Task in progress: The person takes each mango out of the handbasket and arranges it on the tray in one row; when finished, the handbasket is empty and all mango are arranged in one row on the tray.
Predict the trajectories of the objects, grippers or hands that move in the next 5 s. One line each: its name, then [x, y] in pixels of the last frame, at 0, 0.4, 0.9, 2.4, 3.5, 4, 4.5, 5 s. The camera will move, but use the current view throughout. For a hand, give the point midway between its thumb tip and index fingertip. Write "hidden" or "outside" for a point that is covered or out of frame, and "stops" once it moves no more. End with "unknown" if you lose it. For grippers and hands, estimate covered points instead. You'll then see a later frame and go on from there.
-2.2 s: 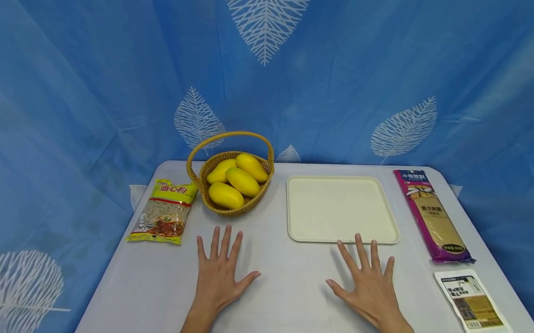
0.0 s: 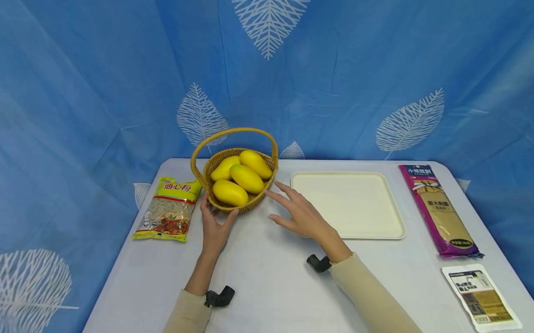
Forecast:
yellow mango: [247, 179] [247, 179] [247, 179] [246, 177] [261, 171] [281, 178] [299, 188] [307, 192]
right hand: [269, 205] [262, 192] [253, 179] [243, 179] [260, 172] [281, 181] [301, 186] [310, 187]

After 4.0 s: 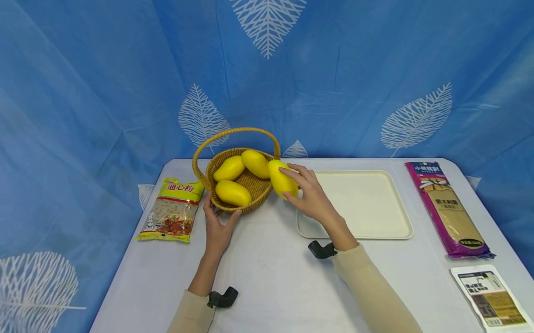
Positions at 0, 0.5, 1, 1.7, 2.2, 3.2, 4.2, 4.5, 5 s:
yellow mango: [283, 179] [302, 188] [310, 192] stops
right hand: [283, 182] [304, 186] [313, 187] [314, 187] [315, 187] [310, 180] [246, 190] [237, 192] [232, 196]

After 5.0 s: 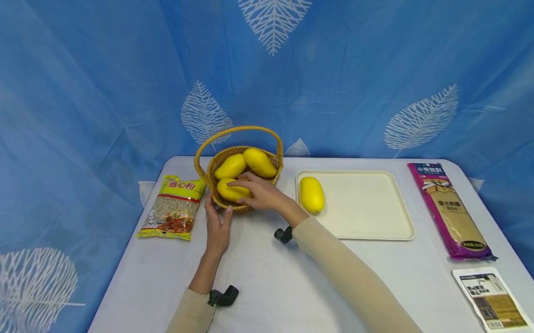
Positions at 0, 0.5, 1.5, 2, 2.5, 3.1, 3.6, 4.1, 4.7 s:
yellow mango: [234, 191] [234, 191] [234, 185] [240, 181] [259, 176] [306, 173] [330, 180] [339, 191] [337, 195]
right hand: [234, 194] [235, 195] [235, 190] [241, 185] [261, 180] [307, 180] [331, 186] [340, 195] [337, 195]

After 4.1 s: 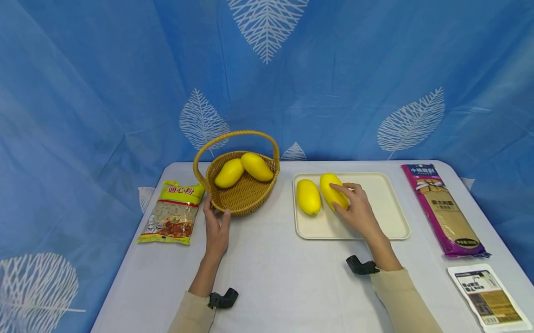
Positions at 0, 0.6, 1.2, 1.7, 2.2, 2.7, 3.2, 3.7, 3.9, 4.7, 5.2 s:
right hand: [335, 196] [333, 196] [330, 196] [331, 192] [305, 183] [267, 184] [256, 175] [250, 178] stops

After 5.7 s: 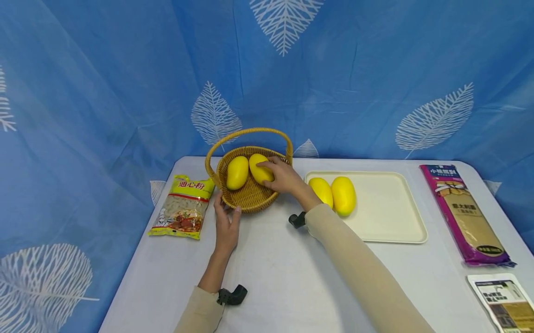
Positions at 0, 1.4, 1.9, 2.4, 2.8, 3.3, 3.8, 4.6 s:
yellow mango: [262, 169] [284, 170] [303, 176] [335, 180] [361, 180] [372, 186] [370, 194] [369, 197]
right hand: [261, 173] [288, 180] [308, 188] [340, 192] [366, 190] [377, 194] [376, 199] [375, 201]

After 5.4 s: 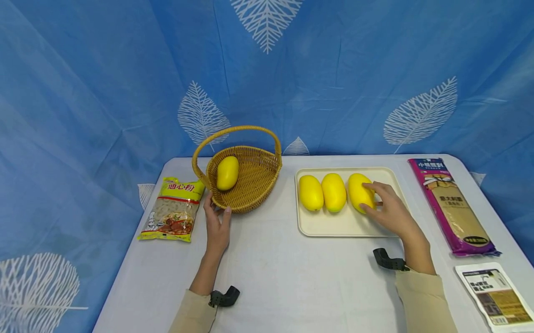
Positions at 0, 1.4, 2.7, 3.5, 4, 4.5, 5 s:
right hand: [366, 196] [297, 188] [236, 176] [226, 184] [224, 189] [222, 190] [230, 183]

